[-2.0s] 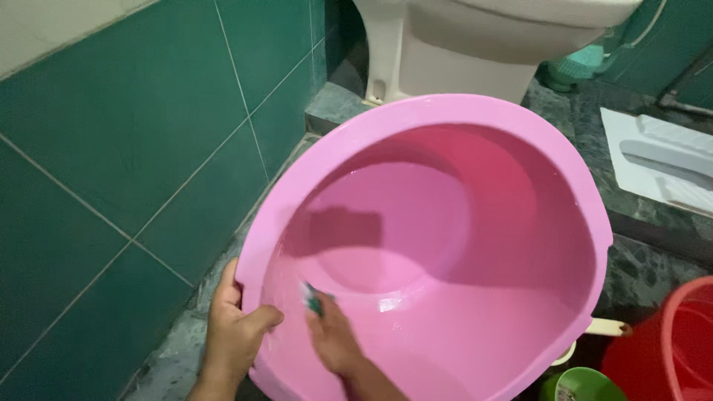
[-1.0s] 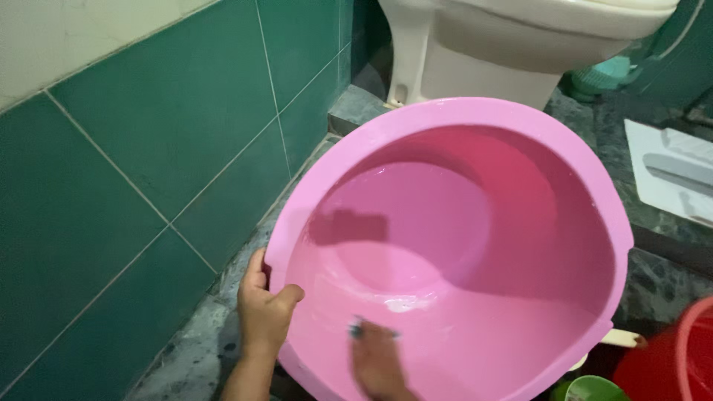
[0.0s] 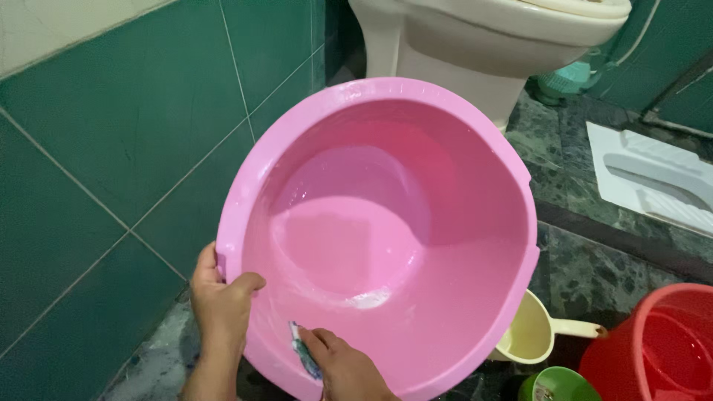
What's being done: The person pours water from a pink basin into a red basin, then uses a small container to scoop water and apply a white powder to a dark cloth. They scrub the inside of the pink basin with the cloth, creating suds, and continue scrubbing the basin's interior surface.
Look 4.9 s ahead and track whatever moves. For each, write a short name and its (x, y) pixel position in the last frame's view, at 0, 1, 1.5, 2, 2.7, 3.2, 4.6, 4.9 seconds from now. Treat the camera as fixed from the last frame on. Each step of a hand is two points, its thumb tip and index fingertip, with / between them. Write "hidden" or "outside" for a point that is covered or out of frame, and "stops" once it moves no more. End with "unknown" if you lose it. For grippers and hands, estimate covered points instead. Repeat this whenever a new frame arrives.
pink plastic basin: (375, 243) (392, 235) (363, 237) (359, 237) (368, 230) (369, 227) (399, 236) (386, 233)
dark green scrubbing cloth: (304, 350) (292, 291) (358, 329) (355, 331) (335, 326) (388, 311) (339, 297) (372, 298)
left hand: (263, 278)/(242, 242) (295, 295)/(274, 278) (250, 302)/(227, 281) (250, 299)/(231, 282) (256, 295)/(239, 282) (259, 296)/(240, 285) (271, 289)/(260, 266) (269, 286)/(256, 264)
right hand: (318, 387)/(299, 324) (303, 308)/(297, 290) (329, 346)/(338, 324) (334, 341)/(333, 321) (311, 333)/(317, 315) (354, 327)/(363, 313) (317, 302)/(328, 288) (355, 313)/(359, 295)

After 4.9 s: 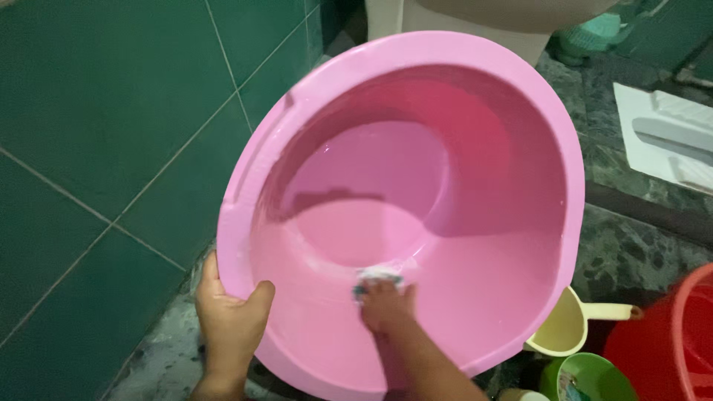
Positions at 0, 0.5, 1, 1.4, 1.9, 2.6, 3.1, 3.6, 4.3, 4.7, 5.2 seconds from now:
pink plastic basin: (399, 217) (400, 211) (415, 223) (414, 221) (393, 222) (377, 213) (368, 214) (366, 218) (384, 207) (361, 208) (347, 209)
dark green scrubbing cloth: (379, 284) (302, 277) (307, 284) (423, 293) (377, 327) (400, 324) (289, 352) (288, 369) (286, 348) (341, 361) (290, 344)
left hand: (265, 279)/(250, 253) (264, 280)/(246, 255) (270, 275)/(253, 255) (265, 275)/(248, 256) (254, 283)/(233, 263) (247, 287)/(224, 270) (239, 289)/(215, 275) (238, 276)/(214, 254) (285, 269)/(240, 261) (244, 295)/(207, 275) (235, 298)/(203, 283)
right hand: (361, 301)/(365, 281) (307, 285)/(307, 268) (310, 294)/(312, 278) (398, 310)/(404, 285) (361, 353)/(363, 334) (377, 353)/(379, 327) (296, 373)/(291, 326) outside/(289, 334) (267, 371)/(278, 301) outside/(328, 341) (298, 355)/(285, 327)

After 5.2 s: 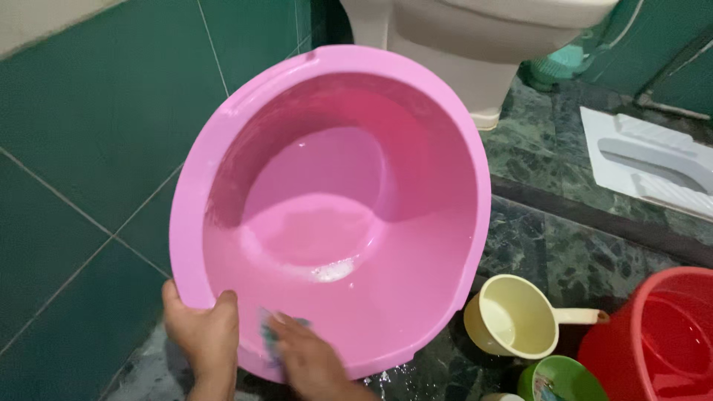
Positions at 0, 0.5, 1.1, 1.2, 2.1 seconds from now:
pink plastic basin: (331, 214) (371, 208) (368, 197) (364, 198) (358, 212)
dark green scrubbing cloth: (277, 336) (270, 315) (266, 277) (263, 286) (363, 275)
left hand: (228, 292)/(201, 278) (250, 268)/(226, 253) (249, 267)/(237, 250) (242, 268)/(233, 249) (239, 271)/(228, 250)
right hand: (284, 346)/(274, 322) (277, 318)/(276, 291) (274, 290)/(273, 267) (272, 298)/(270, 271) (350, 294)/(355, 276)

